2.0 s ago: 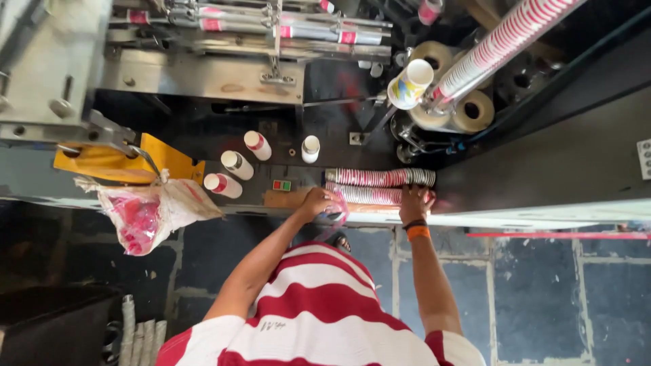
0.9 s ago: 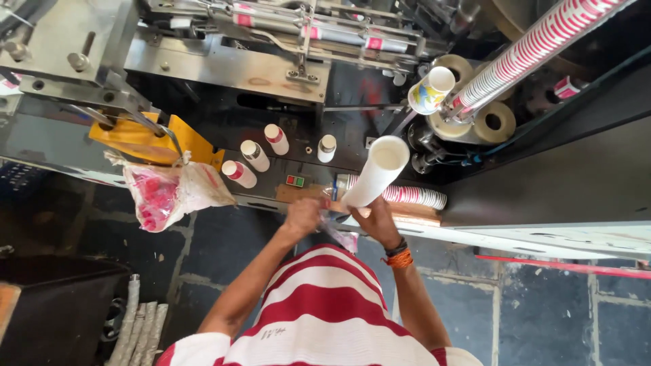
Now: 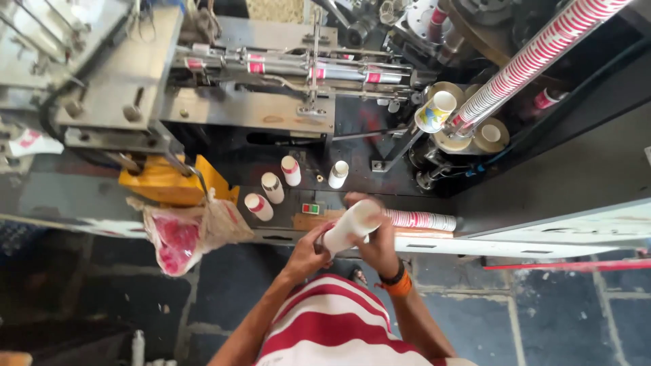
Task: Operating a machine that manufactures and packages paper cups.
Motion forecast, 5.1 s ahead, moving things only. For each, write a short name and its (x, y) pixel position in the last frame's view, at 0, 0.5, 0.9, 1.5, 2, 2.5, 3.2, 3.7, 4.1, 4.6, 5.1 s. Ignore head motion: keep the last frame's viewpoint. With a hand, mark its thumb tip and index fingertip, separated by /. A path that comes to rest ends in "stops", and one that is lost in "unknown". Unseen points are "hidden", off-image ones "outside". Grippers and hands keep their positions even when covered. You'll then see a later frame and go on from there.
long stack of paper cups: (351, 227) (328, 257) (342, 251) (396, 259) (373, 234) (384, 227) (405, 320) hidden hidden hidden hidden
clear pink-printed plastic sleeve: (328, 242) (328, 255) (387, 226) (403, 231) (372, 234) (382, 226) (405, 320) hidden hidden hidden hidden
long stack of red-and-white paper cups: (412, 220) (412, 220) (412, 220) (412, 220) (412, 220) (412, 220) (412, 220) (412, 220) (396, 213) (408, 223) (406, 210)
left hand: (328, 256)/(333, 223) (330, 260)/(337, 238) (347, 261)/(353, 238) (389, 258)/(390, 252) (365, 232)/(364, 231) (370, 222)/(372, 213) (313, 201)/(311, 203) (353, 230)/(353, 211) (364, 220)/(368, 204) (378, 200)/(371, 175) (374, 215)/(367, 206)
right hand: (354, 233)/(376, 208) (324, 245)/(314, 235) (360, 248)/(364, 241) (387, 218)/(394, 214) (366, 250)/(367, 246) (377, 219)/(382, 212) (340, 282)/(343, 277) (441, 266)/(443, 264) (419, 197)/(426, 200) (401, 212)/(396, 192) (432, 204)/(433, 186)

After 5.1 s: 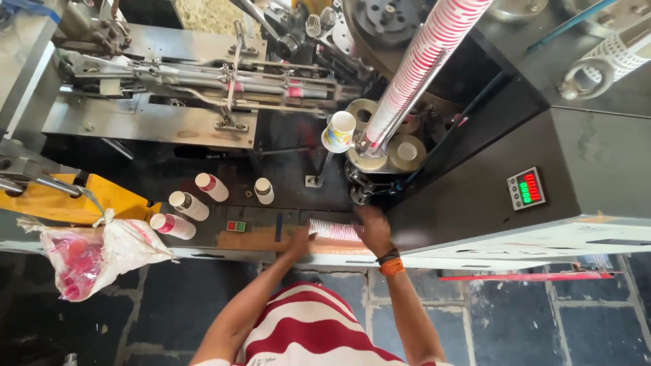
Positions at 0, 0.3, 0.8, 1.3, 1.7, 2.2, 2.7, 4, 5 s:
long stack of red-and-white paper cups: (335, 231) (347, 233) (338, 237) (338, 237) (338, 237) (338, 237) (338, 237) (323, 239) (339, 242)
tall stack of red-and-white paper cups: (419, 66) (428, 55) (407, 44) (277, 199) (306, 181) (290, 198) (268, 217) hidden hidden
stack of red paper cups: hidden hidden hidden hidden (253, 240) (271, 238) hidden (226, 202) (237, 209)
left hand: (315, 234)/(309, 225) (318, 224)/(310, 208) (307, 232)/(298, 199) (251, 247)/(236, 207) (261, 244)/(254, 226) (277, 253)/(269, 224) (279, 250)/(269, 218) (235, 223)/(214, 203) (279, 243)/(284, 226)
right hand: (356, 224)/(355, 206) (386, 108)/(440, 71) (369, 104)/(437, 39) (251, 239)/(263, 201) (278, 203)/(285, 194) (276, 222)/(287, 199) (274, 241)/(277, 219) (334, 249)/(331, 229) (300, 250)/(299, 229)

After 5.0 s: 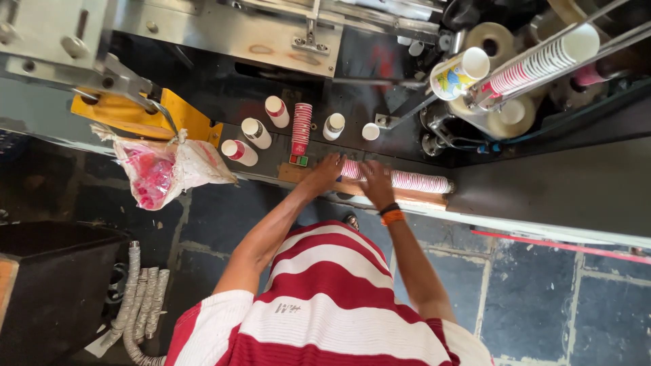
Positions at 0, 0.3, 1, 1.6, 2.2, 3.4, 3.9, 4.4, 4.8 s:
long stack of red-and-white paper cups: (397, 179) (393, 177) (395, 178) (391, 173) (391, 173) (391, 173) (388, 177) (393, 168) (382, 182)
clear pink-printed plastic sleeve: hidden hidden hidden (148, 173) (253, 221) (397, 236) (347, 189) (349, 188) (376, 186)
left hand: (336, 171)/(344, 155) (339, 176)/(338, 160) (257, 179)/(257, 168) (161, 171)/(145, 169) (171, 166)/(177, 164) (385, 217)/(389, 220) (345, 173)/(346, 182) (351, 176)/(349, 169) (386, 161)/(388, 158)
right hand: (358, 182)/(361, 160) (342, 175)/(345, 158) (350, 182)/(353, 165) (163, 171)/(167, 168) (299, 172)/(297, 186) (431, 217)/(409, 227) (407, 177)/(418, 175) (419, 174)/(443, 164) (379, 176)/(400, 155)

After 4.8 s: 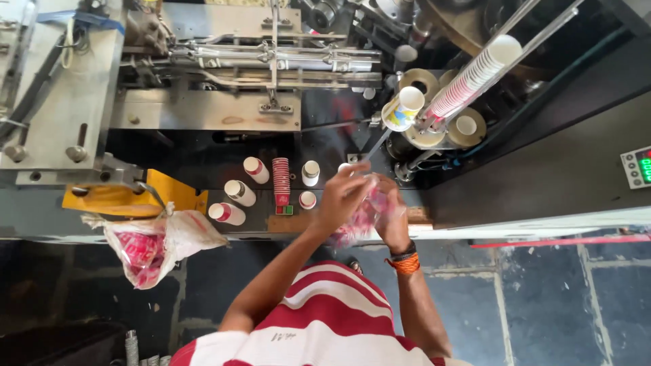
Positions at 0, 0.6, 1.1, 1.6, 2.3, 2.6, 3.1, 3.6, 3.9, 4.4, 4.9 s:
long stack of red-and-white paper cups: (368, 206) (370, 200) (328, 221) (326, 235) (301, 247) (317, 258) (345, 267) (362, 231) (377, 243) (371, 270) (389, 330)
clear pink-printed plastic sleeve: (364, 211) (366, 205) (314, 227) (325, 234) (355, 242) (356, 254) (358, 237) (361, 230) (375, 240) (371, 267) (390, 330)
left hand: (368, 187)/(368, 183) (360, 177)/(362, 180) (348, 194)/(343, 192) (339, 240)/(330, 239) (325, 265)/(328, 225) (317, 259)/(323, 244) (342, 254)/(346, 246) (351, 225)/(352, 220) (377, 222)/(373, 214) (361, 223)/(363, 217) (285, 226)/(285, 221)
right hand: (365, 202)/(379, 179) (391, 185)/(390, 189) (365, 194)/(368, 198) (333, 226)/(336, 221) (344, 240)/(341, 228) (332, 256)/(328, 242) (344, 212)/(347, 207) (363, 235)/(361, 230) (382, 227)/(383, 221) (376, 229)/(373, 225) (381, 293)/(381, 286)

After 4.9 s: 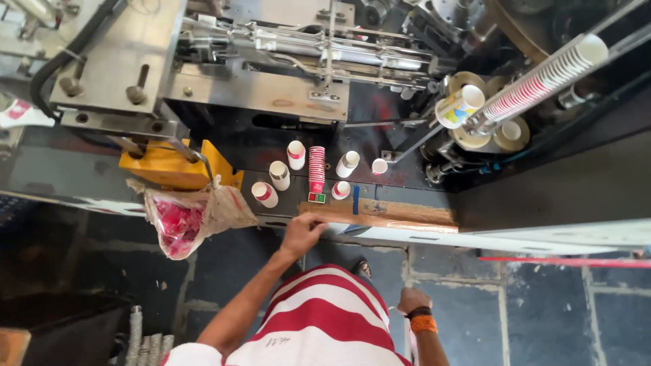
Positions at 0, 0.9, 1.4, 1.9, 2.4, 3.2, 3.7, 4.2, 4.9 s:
stack of red paper cups: (316, 170) (316, 176) (312, 172) (355, 190) (396, 213) (387, 188) (428, 205) (431, 204) (416, 199)
short stack of white paper cups: (347, 164) (347, 164) (343, 175) (381, 180) hidden hidden hidden hidden hidden
short stack of pink paper cups: (341, 190) (360, 166) (346, 164) (360, 188) hidden hidden hidden hidden hidden
stack of pink-and-white paper cups: (544, 79) (544, 79) (544, 79) (544, 79) (544, 79) (544, 79) (566, 68) (612, 38) (360, 197)
left hand: (327, 226)/(326, 222) (326, 191)/(306, 175) (319, 188)/(304, 181) (327, 213)/(326, 192) (356, 268)/(359, 236) (354, 176)/(348, 181) (379, 205)/(366, 186) (356, 207)/(346, 191) (348, 201)/(353, 184)
right hand: (404, 303)/(403, 296) (349, 171)/(360, 152) (338, 185)/(341, 169) (404, 176)/(393, 164) (429, 202)/(419, 165) (411, 213)/(413, 192) (533, 97)/(597, 69) (590, 71)/(611, 35) (399, 206)/(392, 191)

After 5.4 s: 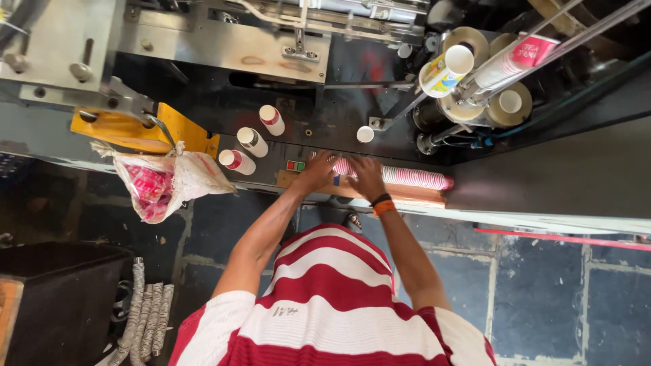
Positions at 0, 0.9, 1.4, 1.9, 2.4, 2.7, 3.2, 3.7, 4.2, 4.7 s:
stack of red paper cups: (397, 176) (398, 174) (395, 171) (410, 170) stops
clear pink-printed plastic sleeve: hidden hidden hidden hidden (150, 186) (143, 174) (172, 194) (315, 181) (363, 195) (406, 221)
left hand: (335, 174)/(340, 155) (319, 153)/(311, 133) (202, 186)/(200, 184) (191, 187)/(185, 192) (161, 185)/(134, 179) (172, 181)/(160, 174) (180, 174)/(172, 167) (303, 175)/(315, 168) (372, 184)/(371, 160) (386, 196)/(393, 198)
right hand: (348, 177)/(349, 156) (342, 177)/(340, 159) (346, 171)/(342, 157) (217, 204)/(198, 196) (169, 183)/(170, 181) (147, 195)/(152, 189) (198, 201)/(185, 195) (330, 189)/(324, 187) (390, 175)/(390, 167) (438, 195)/(425, 207)

